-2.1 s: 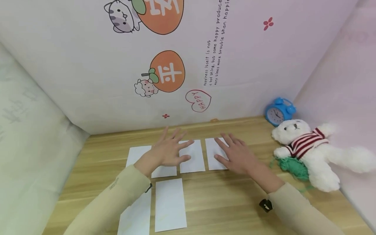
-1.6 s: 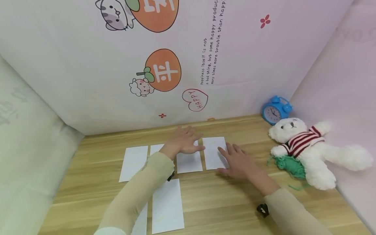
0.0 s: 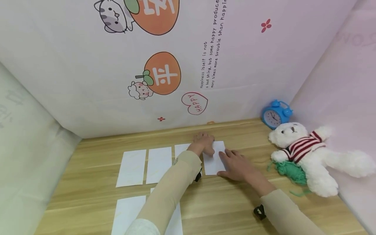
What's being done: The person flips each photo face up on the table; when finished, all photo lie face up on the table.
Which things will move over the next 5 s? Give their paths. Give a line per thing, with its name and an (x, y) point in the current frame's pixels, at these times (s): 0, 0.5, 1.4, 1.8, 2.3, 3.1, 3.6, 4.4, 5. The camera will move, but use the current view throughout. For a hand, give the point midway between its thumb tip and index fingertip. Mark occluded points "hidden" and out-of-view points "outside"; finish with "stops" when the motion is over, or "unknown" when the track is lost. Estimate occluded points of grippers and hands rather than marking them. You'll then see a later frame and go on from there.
left hand: (216, 146) (216, 146) (222, 143) (224, 139) (223, 135) (215, 138) (217, 142) (217, 149) (217, 150)
right hand: (222, 162) (223, 161) (224, 151) (228, 151) (228, 149) (222, 159) (219, 164) (218, 173) (217, 174)

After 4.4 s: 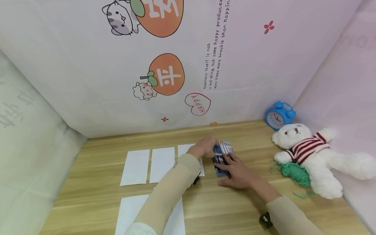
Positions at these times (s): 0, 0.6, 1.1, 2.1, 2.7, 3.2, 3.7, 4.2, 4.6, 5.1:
family portrait photo: (184, 149) (184, 149) (184, 149) (184, 149) (178, 166) (180, 163) (180, 164) (182, 167) (185, 166) (182, 169)
left hand: (220, 150) (220, 151) (218, 142) (194, 147) (196, 148) (197, 147) (196, 146) (196, 145) (195, 144) (197, 140)
right hand: (220, 173) (219, 174) (219, 173) (197, 170) (197, 168) (196, 167) (196, 166) (198, 164) (201, 157) (201, 158)

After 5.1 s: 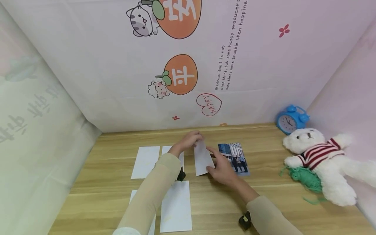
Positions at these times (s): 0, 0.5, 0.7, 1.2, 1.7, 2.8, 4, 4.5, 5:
left hand: (207, 139) (207, 140) (206, 139) (201, 141) (201, 146) (202, 151) (203, 152) (200, 149) (184, 149)
right hand: (210, 157) (207, 159) (205, 159) (201, 162) (201, 166) (203, 170) (201, 171) (199, 168) (184, 171)

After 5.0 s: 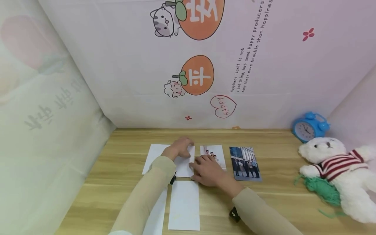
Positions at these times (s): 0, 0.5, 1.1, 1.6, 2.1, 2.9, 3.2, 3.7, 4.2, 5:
pink sunset silhouette photo: (184, 163) (184, 163) (184, 162) (184, 162) (183, 161) (184, 157) (186, 156) (188, 157) (185, 150) (184, 153)
left hand: (195, 150) (191, 150) (191, 150) (194, 148) (195, 145) (193, 136) (193, 135) (193, 132) (191, 135) (187, 142)
right hand: (195, 171) (190, 172) (191, 172) (193, 170) (192, 168) (190, 160) (190, 158) (188, 155) (187, 155) (184, 164)

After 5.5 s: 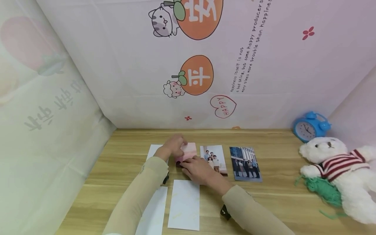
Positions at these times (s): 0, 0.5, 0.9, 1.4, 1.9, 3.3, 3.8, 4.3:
blue twilight sky photo: (153, 151) (153, 151) (153, 151) (153, 151) (153, 151) (157, 165) (159, 162) (159, 162)
left hand: (189, 149) (189, 150) (189, 149) (189, 149) (183, 147) (171, 150) (171, 148) (168, 147)
right hand: (185, 167) (185, 169) (185, 170) (184, 169) (182, 170) (166, 180) stops

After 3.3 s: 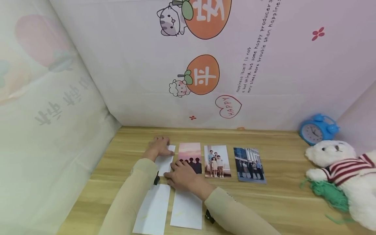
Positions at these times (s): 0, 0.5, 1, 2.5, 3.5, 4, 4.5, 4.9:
blue twilight sky photo: (164, 163) (167, 159) (166, 160) (168, 159) (169, 160) (168, 162) (165, 159) (169, 156)
left hand: (176, 149) (175, 147) (173, 146) (171, 145) (173, 144) (170, 145) (170, 140) (170, 134)
right hand: (169, 178) (169, 178) (171, 176) (170, 175) (169, 176) (170, 175) (170, 171) (168, 164)

